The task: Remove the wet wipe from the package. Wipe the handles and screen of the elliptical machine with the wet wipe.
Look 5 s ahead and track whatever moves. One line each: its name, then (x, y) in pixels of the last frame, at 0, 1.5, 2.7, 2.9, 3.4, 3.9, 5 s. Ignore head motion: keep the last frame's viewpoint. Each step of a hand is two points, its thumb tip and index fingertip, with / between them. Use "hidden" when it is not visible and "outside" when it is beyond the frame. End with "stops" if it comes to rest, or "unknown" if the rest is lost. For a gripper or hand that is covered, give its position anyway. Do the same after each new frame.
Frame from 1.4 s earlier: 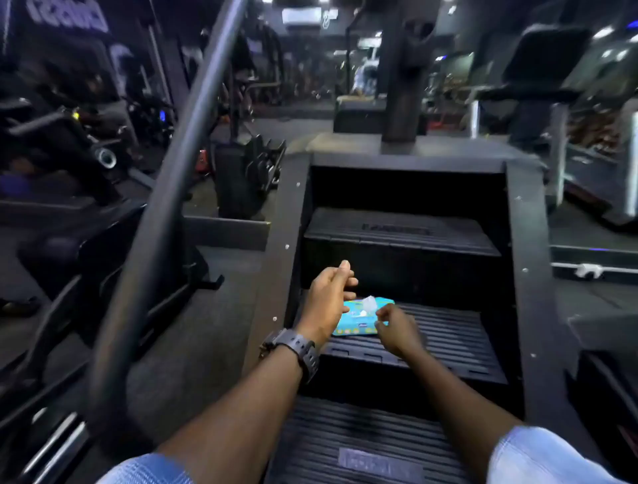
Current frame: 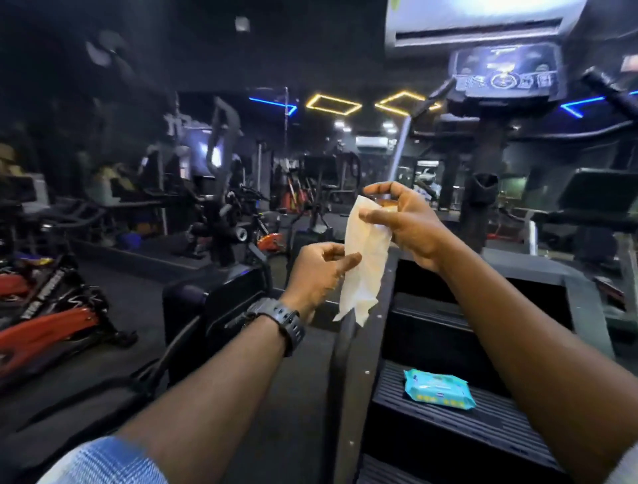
white wet wipe: (363, 259) (45, 208) (116, 181) (125, 176) (154, 151) stops
left hand: (359, 257)/(358, 258) (23, 183)/(31, 192) (105, 165)/(103, 162) (118, 161)/(124, 159) (161, 161)/(157, 148) (166, 159)/(165, 152) (153, 169)/(156, 157)
right hand: (361, 218)/(364, 197) (65, 181)/(66, 187) (142, 166)/(145, 166) (147, 162)/(150, 162) (165, 153)/(166, 152) (183, 159)/(184, 148) (168, 141)/(164, 151)

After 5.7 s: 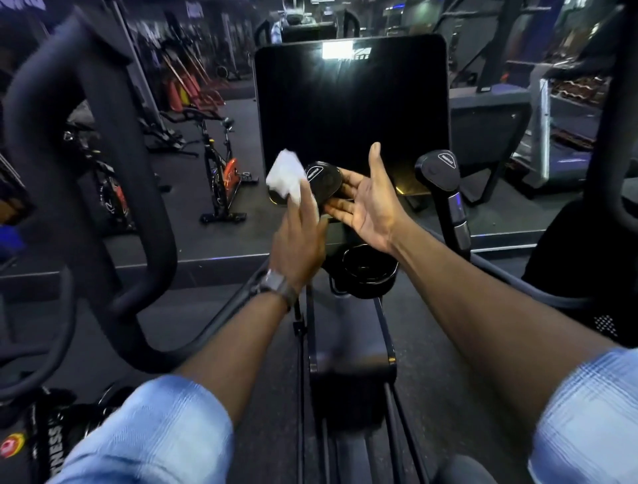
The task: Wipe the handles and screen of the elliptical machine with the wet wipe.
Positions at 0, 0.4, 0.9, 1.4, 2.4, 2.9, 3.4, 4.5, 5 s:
white wet wipe: (288, 178) (304, 247) (304, 249) (332, 213) (308, 232) (297, 259) (304, 286) (303, 293) hidden
left hand: (328, 219)/(304, 181) (319, 244)/(303, 241) (321, 241)/(306, 237) (341, 176)/(333, 195) (311, 250)/(300, 210) (322, 272)/(299, 251) (312, 280)/(300, 270) (293, 266)/(307, 259) unknown
right hand: (375, 147)/(323, 173) (368, 149)/(322, 173) (368, 151)/(320, 174) (374, 144)/(322, 168) (367, 156)/(325, 177) (358, 165)/(318, 188) (349, 170)/(316, 190) (373, 203)/(334, 231) (340, 267)/(350, 246)

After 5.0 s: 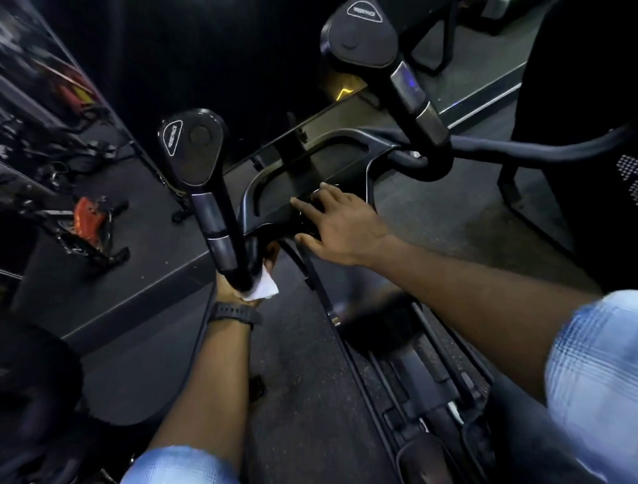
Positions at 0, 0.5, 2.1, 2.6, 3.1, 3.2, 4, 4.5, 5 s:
white wet wipe: hidden hidden (294, 197) (292, 178) (277, 198) (277, 198) (306, 211) (315, 215) (346, 209)
right hand: (299, 233)/(302, 200) (291, 234)/(297, 202) (296, 221)/(307, 198) (298, 219)/(305, 197) (340, 136)/(352, 125) (338, 150)/(350, 135) (345, 150)/(350, 135) stops

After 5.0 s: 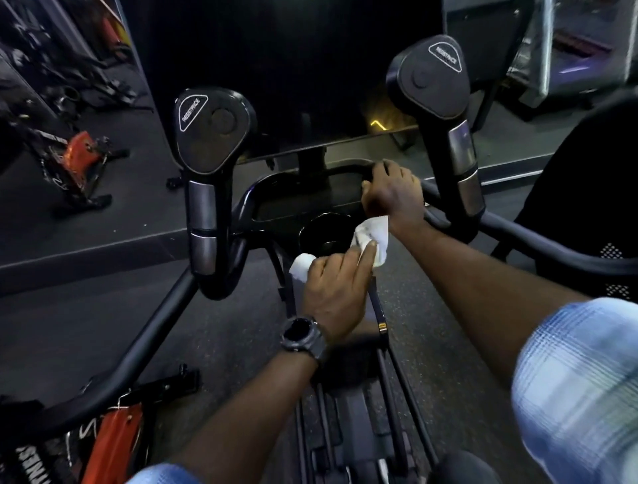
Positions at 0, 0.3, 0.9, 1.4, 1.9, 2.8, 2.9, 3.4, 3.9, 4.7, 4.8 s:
white wet wipe: (351, 247) (327, 254) (367, 267) (399, 217) (383, 187) (393, 174) (385, 166) (429, 200) (449, 247) (498, 210) (499, 226)
left hand: (363, 269)/(367, 241) (358, 266)/(327, 269) (368, 271)/(386, 249) (388, 232)/(379, 197) (389, 202)/(368, 180) (405, 189)/(374, 167) (390, 181)/(366, 156) (428, 201)/(430, 194) (442, 219)/(435, 204) (401, 128)/(493, 144) (410, 151)/(493, 161)
right hand: (367, 184)/(378, 173) (367, 180)/(376, 169) (429, 201)/(397, 192) (452, 96)/(436, 129) (457, 96)/(439, 120) (457, 100)/(440, 117) (456, 99)/(442, 119) (455, 100)/(442, 122) (453, 101)/(430, 138) (495, 96)/(465, 113) (498, 104)/(465, 111)

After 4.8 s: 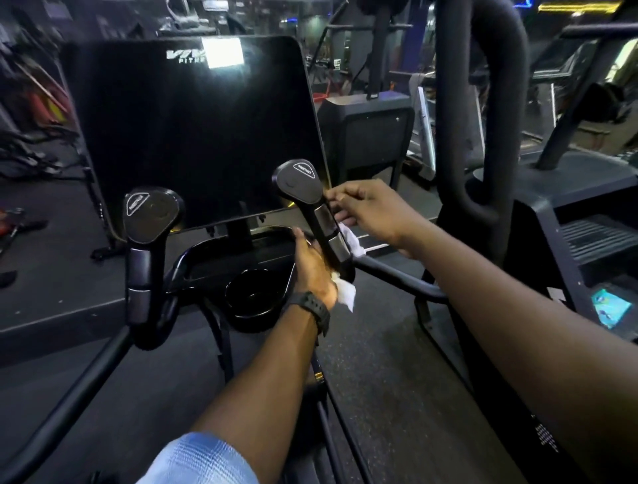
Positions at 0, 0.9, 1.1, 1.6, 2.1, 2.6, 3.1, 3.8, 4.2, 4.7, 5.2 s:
white wet wipe: (345, 267) (282, 165) (294, 166) (298, 169) (283, 176) (310, 173) (328, 199) (335, 223) (344, 246) (330, 212) (324, 245)
left hand: (299, 223)/(348, 228) (244, 183)/(283, 164) (259, 150)/(299, 147) (302, 202)/(329, 186) (331, 204)/(320, 182) (358, 234)/(321, 223) (355, 268)/(336, 241) (352, 264)/(341, 269) (363, 289)/(353, 285) (342, 231)/(323, 222) (314, 206)/(338, 216)
right hand: (340, 196)/(325, 199) (352, 218)/(323, 202) (353, 219)/(322, 203) (355, 222)/(325, 199) (360, 231)/(332, 210) (442, 156)/(456, 136) (430, 155)/(463, 139) (434, 150)/(456, 145) (434, 151)/(457, 149) stops

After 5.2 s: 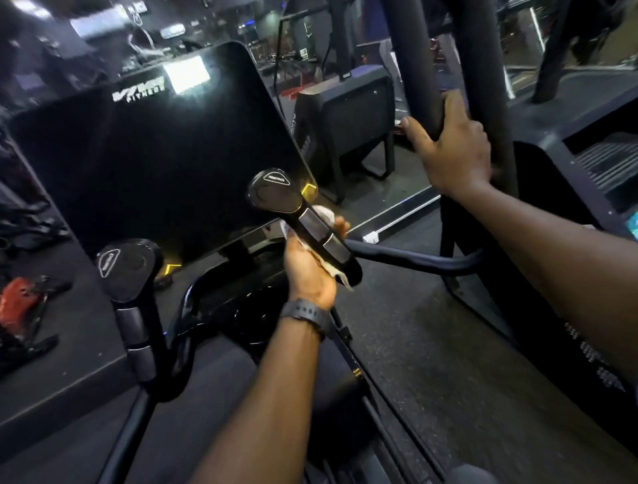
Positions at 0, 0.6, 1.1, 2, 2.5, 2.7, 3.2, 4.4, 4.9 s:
white wet wipe: (319, 250) (343, 273) (285, 209) (262, 168) (308, 79) (366, 9) outside outside outside
left hand: (297, 211)/(326, 215) (329, 250)/(358, 251) (252, 198)/(298, 181) (259, 158)/(282, 161) (279, 18)/(318, 41) outside outside outside outside

